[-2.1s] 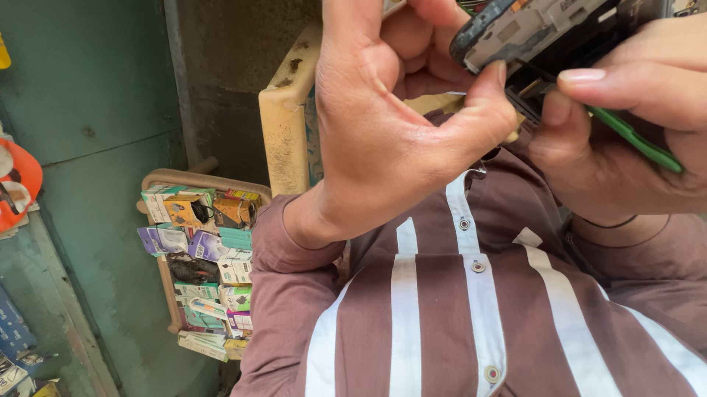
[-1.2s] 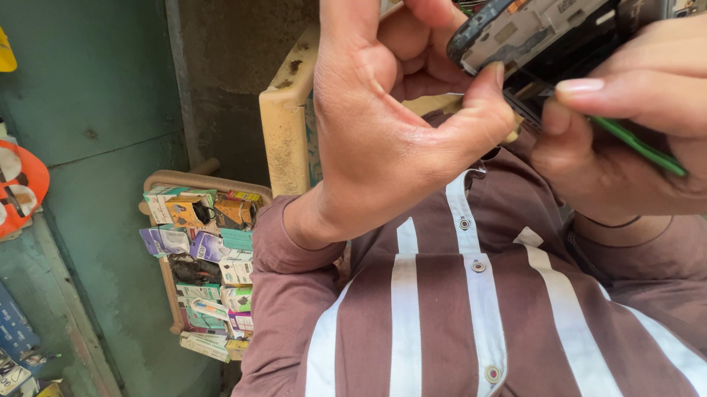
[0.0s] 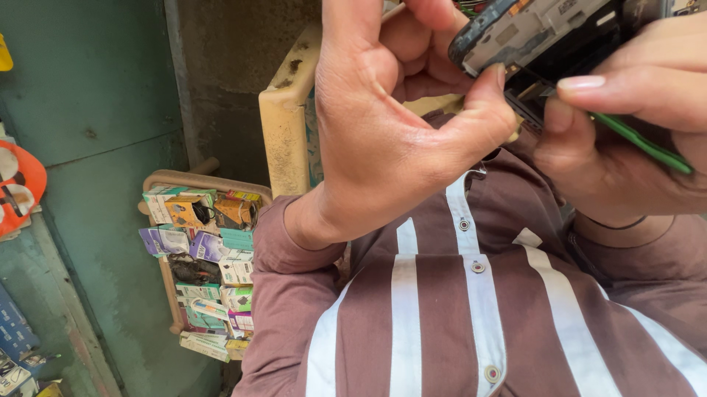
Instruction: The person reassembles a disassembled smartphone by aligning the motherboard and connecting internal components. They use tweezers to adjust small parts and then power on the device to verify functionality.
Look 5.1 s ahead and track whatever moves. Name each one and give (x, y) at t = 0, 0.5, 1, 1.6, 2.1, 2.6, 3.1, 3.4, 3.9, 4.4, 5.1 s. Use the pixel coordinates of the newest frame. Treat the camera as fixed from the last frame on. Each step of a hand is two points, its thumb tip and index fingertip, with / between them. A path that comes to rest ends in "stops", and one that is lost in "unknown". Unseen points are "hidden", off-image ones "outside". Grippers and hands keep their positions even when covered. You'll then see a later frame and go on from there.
opened smartphone chassis with battery: (563, 46) (560, 46) (557, 46) (556, 66) (520, 135) (521, 134) (527, 109) (534, 119) (550, 117) (557, 107) (546, 116)
green-handled tweezers: (614, 124) (609, 116) (605, 120) (633, 87) (658, 58) (645, 72) (677, 74) (687, 98) (697, 122) (702, 136) (675, 131)
left hand: (502, 79)/(435, 34) (503, 74)/(436, 29) (503, 74)/(432, 29) (490, 79)/(440, 21) (466, 118)/(471, 66) (479, 106)/(483, 41) (497, 134)/(490, 66) (485, 145)/(489, 45) (484, 145)/(524, 80) (479, 134)/(502, 121) (477, 145)/(492, 123)
right hand: (553, 99)/(584, 79) (550, 97)/(580, 76) (546, 103)/(580, 80) (571, 103)/(610, 73) (566, 94)/(579, 65) (562, 101)/(596, 90) (616, 101)/(634, 97) (646, 124)/(658, 120) (661, 134)/(659, 134) (655, 126)/(658, 121) (636, 132)/(655, 111)

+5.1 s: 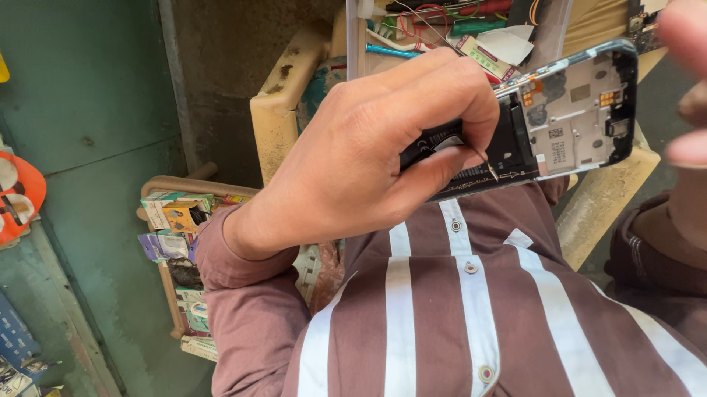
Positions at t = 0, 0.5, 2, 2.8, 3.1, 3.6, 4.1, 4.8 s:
opened smartphone chassis with battery: (514, 130) (515, 138) (522, 141) (522, 139) (523, 138) stops
green-handled tweezers: (666, 133) (622, 131) (635, 125) (636, 125) (638, 124) (638, 125) stops
left hand: (450, 158)/(459, 139) (449, 164)/(460, 142) (457, 171)/(465, 144) (463, 166)/(470, 134) (455, 170)/(495, 92) (476, 162)/(519, 98) (486, 158)/(532, 94) (488, 155)/(533, 88)
right hand: (625, 135)/(643, 114) (584, 145)/(605, 114) (568, 138)/(589, 106) (565, 142)/(588, 108) (566, 141)/(591, 107) (565, 138)/(588, 103) (565, 135)/(601, 96) (561, 138)/(592, 97)

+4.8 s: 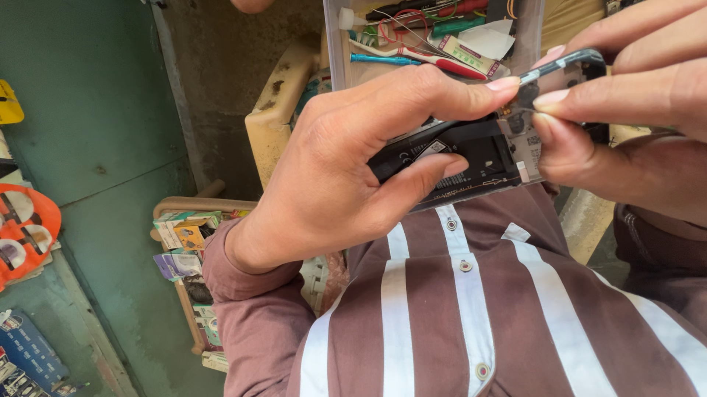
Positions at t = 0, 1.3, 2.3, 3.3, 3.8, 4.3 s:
opened smartphone chassis with battery: (492, 139) (493, 142) (496, 141) (500, 127) (416, 78) (357, 62)
green-handled tweezers: (608, 124) (608, 128) (632, 121) (642, 72) (647, 47) (502, 61)
left hand: (454, 162)/(482, 99) (455, 163)/(482, 104) (454, 164)/(486, 101) (461, 152)/(466, 68) (411, 121)/(379, 34) (363, 100)/(324, 25)
right hand: (534, 137)/(554, 97) (540, 140)/(559, 102) (595, 122)/(617, 93) (621, 108)/(642, 86) (597, 83)/(612, 62) (498, 74)/(504, 61)

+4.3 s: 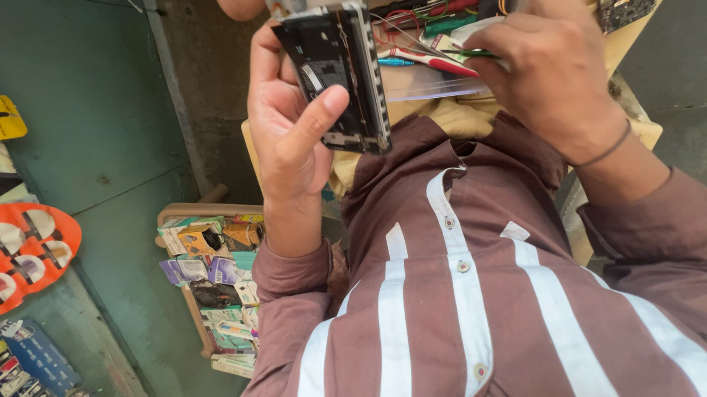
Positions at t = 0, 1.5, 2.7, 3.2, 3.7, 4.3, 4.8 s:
opened smartphone chassis with battery: (334, 61) (447, 53) (448, 66) (444, 73) (453, 96) (446, 103) (444, 109)
left hand: (341, 97)/(301, 27) (439, 110)/(392, 50) (435, 114)/(407, 52) (436, 134)/(409, 59) (416, 86)/(417, 83) (418, 93)/(403, 98) (417, 92)/(396, 105)
right hand: (479, 68)/(483, 54) (444, 53)/(467, 25) (470, 73)/(447, 52) (457, 67)/(454, 34) (448, 83)/(473, 58) (442, 102)/(478, 70) (432, 96)/(469, 79)

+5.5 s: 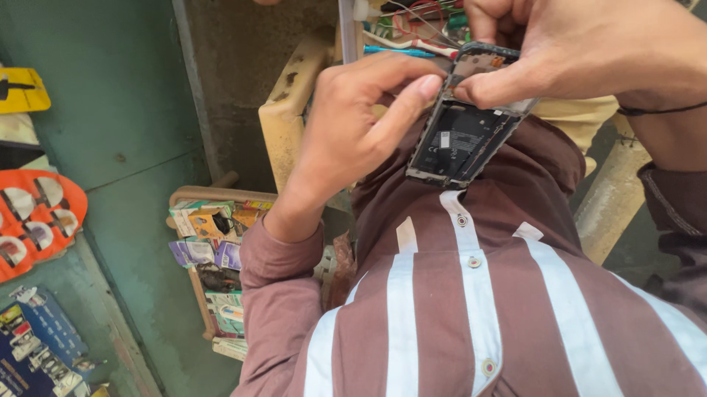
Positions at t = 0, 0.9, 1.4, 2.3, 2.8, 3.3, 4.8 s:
opened smartphone chassis with battery: (468, 119) (464, 124) (474, 123) (477, 129) (473, 132) stops
phone motherboard: hidden hidden (665, 10) (622, 39) (485, 98) stops
left hand: (431, 78)/(437, 71) (447, 96)/(436, 95) (439, 96)/(431, 95) (446, 103)/(439, 100) (447, 105)/(449, 98) (447, 106)/(447, 102) (452, 112)/(451, 106)
right hand: (473, 95)/(502, 60) (467, 107)/(492, 77) unknown

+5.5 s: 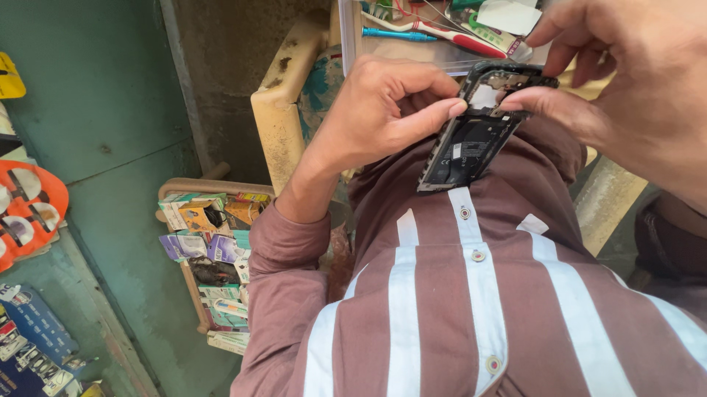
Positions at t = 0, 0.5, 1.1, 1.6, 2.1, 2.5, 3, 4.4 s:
right hand: (511, 101)/(546, 43) (540, 96)/(569, 78) (536, 100)/(569, 80) (538, 96)/(573, 78) (543, 97)/(571, 86) (542, 98)/(568, 90) (537, 94)/(564, 85) (520, 103)/(529, 65)

